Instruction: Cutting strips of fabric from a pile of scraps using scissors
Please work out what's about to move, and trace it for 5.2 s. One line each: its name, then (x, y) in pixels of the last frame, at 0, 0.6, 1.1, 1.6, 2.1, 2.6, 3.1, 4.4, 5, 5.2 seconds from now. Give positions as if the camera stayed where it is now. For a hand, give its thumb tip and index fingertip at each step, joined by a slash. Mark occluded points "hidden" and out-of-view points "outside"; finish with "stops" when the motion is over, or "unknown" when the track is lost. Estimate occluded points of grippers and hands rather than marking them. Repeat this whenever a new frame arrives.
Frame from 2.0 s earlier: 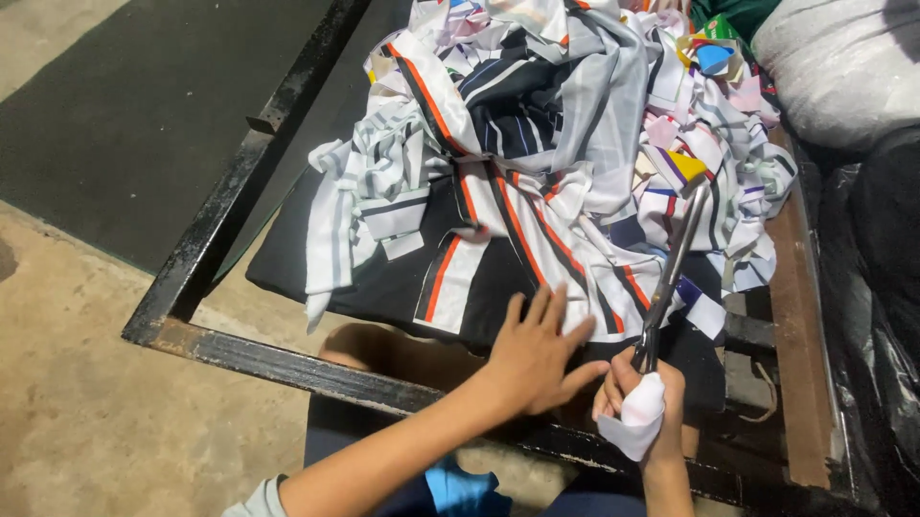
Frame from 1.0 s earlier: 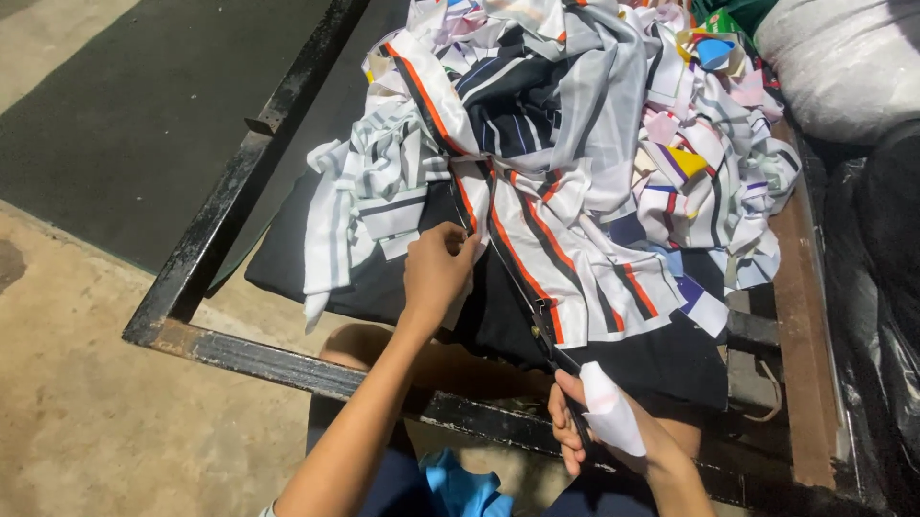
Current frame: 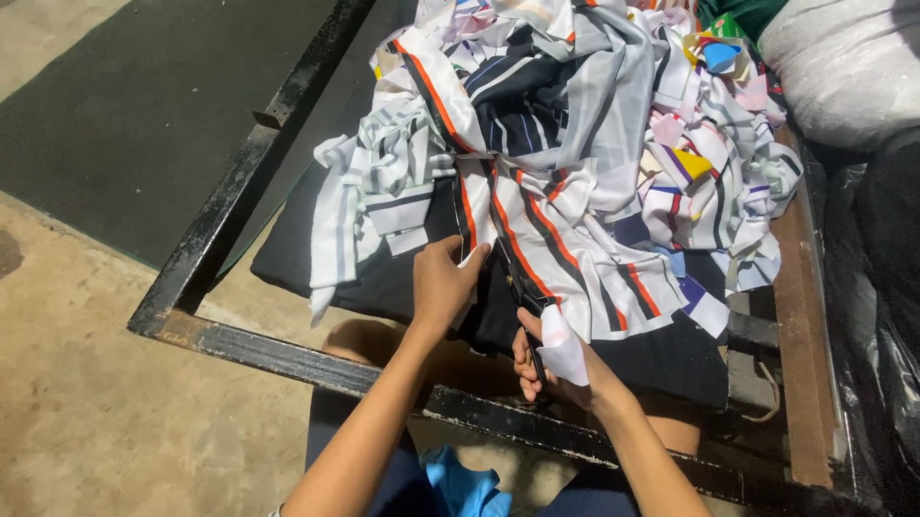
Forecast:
large black scissors: (515, 290) (513, 284) (511, 281) (543, 331) (686, 322) (560, 345) (577, 352) (539, 314) stops
narrow white strip with orange and black edge: (470, 251) (468, 252) (469, 251) (456, 249) (456, 273) (482, 254) (485, 252) (484, 239) stops
left hand: (482, 247)/(472, 261) (481, 249)/(471, 262) (481, 252)/(470, 268) (447, 246)/(441, 214) (603, 362)/(599, 313) (498, 269)/(487, 228) (506, 275)/(476, 213) (494, 272)/(491, 264) stops
right hand: (518, 306)/(515, 360) (518, 303)/(523, 352) (509, 306)/(515, 352) (567, 374)/(570, 423) (695, 394)/(667, 429) (609, 360)/(584, 427) (599, 388)/(612, 440) (553, 342)/(558, 389) stops

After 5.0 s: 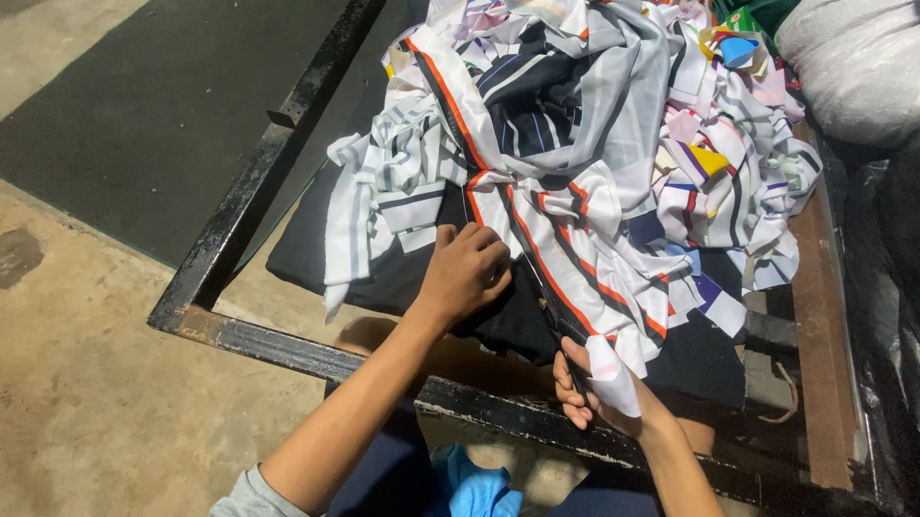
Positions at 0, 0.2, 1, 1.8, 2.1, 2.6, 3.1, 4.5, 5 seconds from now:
large black scissors: (548, 310) (547, 310) (548, 310) (576, 342) (700, 320) (620, 241) (620, 244) (630, 265) (616, 352)
white fabric with orange and black stripes: (578, 267) (578, 267) (578, 267) (578, 267) (573, 264) (576, 248) (576, 250) (571, 250) (582, 255)
narrow white strip with orange and black edge: (494, 237) (495, 236) (494, 236) (485, 230) (473, 257) (504, 244) (510, 243) (509, 252) (508, 254)
left hand: (508, 267)/(500, 261) (509, 270)/(500, 261) (507, 267)/(498, 261) (487, 257)/(492, 230) (606, 359)/(610, 296) (532, 237)/(522, 200) (517, 254)/(523, 218) (529, 262)/(497, 195) (530, 277)/(477, 197)
right hand: (562, 340)/(566, 386) (561, 340)/(565, 384) (555, 342)/(572, 386) (613, 383)/(618, 433) (742, 403)/(700, 431) (596, 280)/(587, 298) (592, 274)/(586, 295) (616, 302)/(605, 337) (635, 403)/(662, 457)

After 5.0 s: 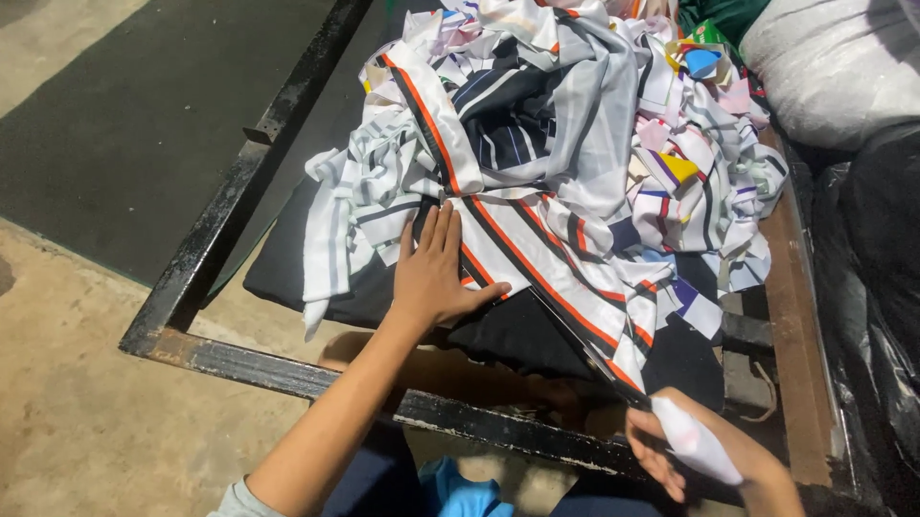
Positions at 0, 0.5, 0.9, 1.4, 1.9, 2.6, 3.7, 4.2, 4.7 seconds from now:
large black scissors: (595, 359) (584, 339) (586, 347) (576, 331) (579, 340) (568, 337) stops
right hand: (615, 409)/(643, 462) (596, 390)/(654, 403) (576, 400)/(640, 417) (585, 389)/(641, 396) (609, 362)/(628, 405) (597, 371)/(618, 412) (582, 374)/(613, 413) (580, 374)/(611, 407) (580, 375)/(615, 400)

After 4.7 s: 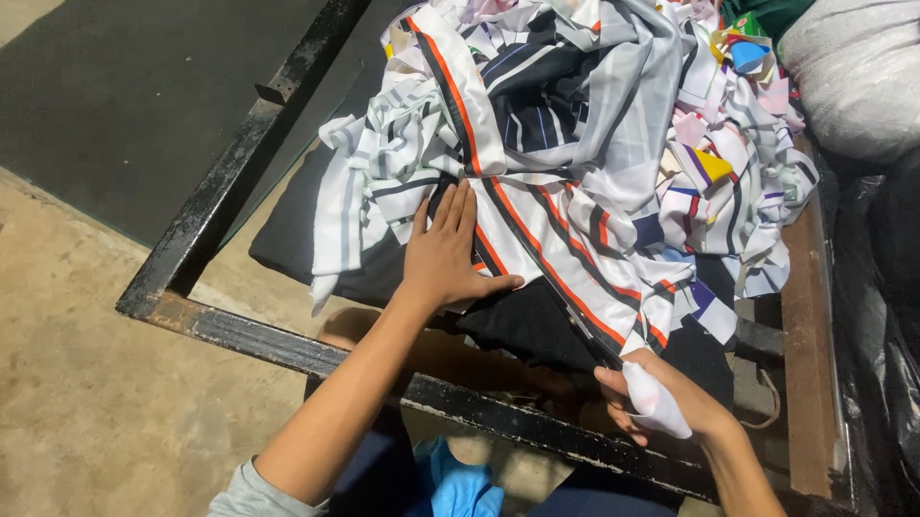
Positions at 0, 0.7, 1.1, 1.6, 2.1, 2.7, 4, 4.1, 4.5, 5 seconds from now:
large black scissors: (581, 326) (575, 319) (569, 313) (564, 307) (560, 301) (555, 297) (542, 277) (541, 276) (535, 268) (533, 260)
right hand: (595, 372)/(629, 399) (582, 364)/(631, 397) (577, 358)/(616, 398) (569, 343)/(602, 388) (572, 340)/(598, 383) (560, 331)/(584, 375) (543, 306)/(570, 352) (543, 302)/(571, 347) (535, 295)/(561, 342) (537, 288)/(562, 330)

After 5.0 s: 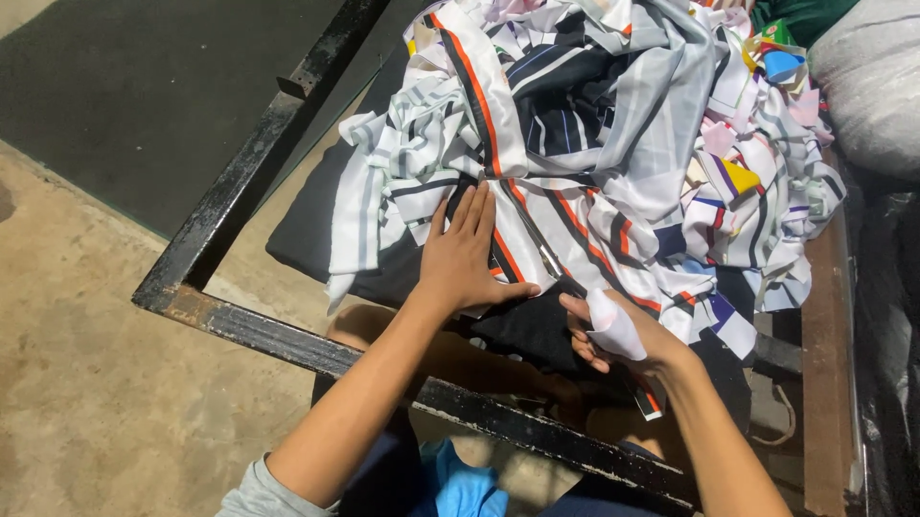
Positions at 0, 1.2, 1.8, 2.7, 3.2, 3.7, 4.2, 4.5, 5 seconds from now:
large black scissors: (553, 267) (544, 249) (538, 236) (616, 267) (613, 297) (536, 310) (549, 292) (549, 297) (552, 289)
narrow white strip with orange and black edge: (519, 257) (519, 257) (519, 257) (452, 243) (460, 246) (452, 244) (468, 249) (464, 243) (469, 249)
left hand: (541, 295)/(491, 197) (540, 293)/(491, 197) (540, 293)/(491, 197) (421, 200)/(440, 176) (478, 244)/(472, 217) (468, 227)/(470, 208) (483, 246)/(487, 227) (481, 232)/(479, 215) (483, 245)/(485, 224)
right hand: (556, 296)/(580, 339) (553, 275)/(579, 316) (546, 267)/(566, 300) (639, 287)/(613, 331) (639, 315)/(640, 363) (569, 339)/(574, 387) (568, 322)/(569, 369) (561, 344)/(573, 384) (563, 322)/(569, 361)

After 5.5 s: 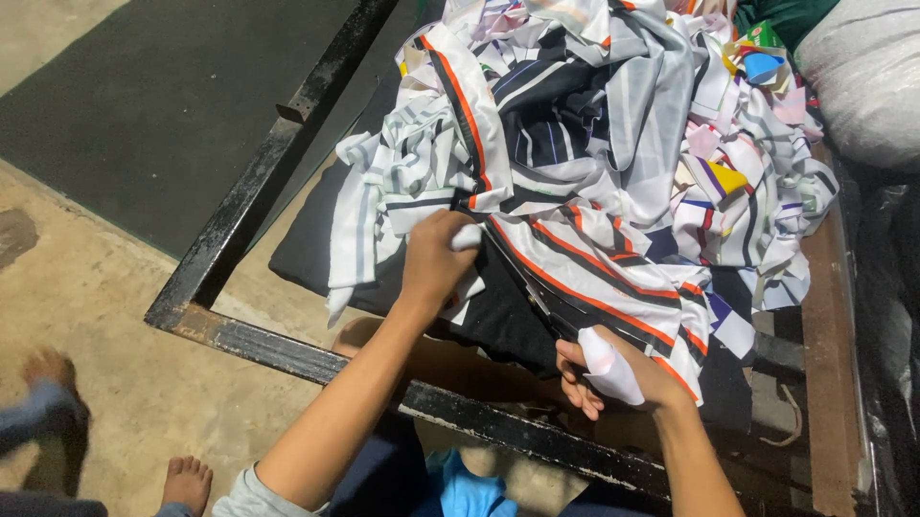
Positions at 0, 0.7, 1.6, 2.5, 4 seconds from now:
large black scissors: (540, 307) (534, 301) (536, 295) (535, 300) (632, 260)
narrow white strip with orange and black edge: (464, 256) (469, 259) (472, 257) (471, 259) (456, 162)
left hand: (469, 247)/(472, 226) (473, 253)/(479, 232) (477, 254)/(483, 234) (478, 257)/(484, 235) (472, 74)/(439, 58)
right hand: (544, 348)/(567, 394) (540, 337)/(560, 383) (537, 336)/(576, 383) (534, 333)/(572, 377) (635, 295)/(628, 336)

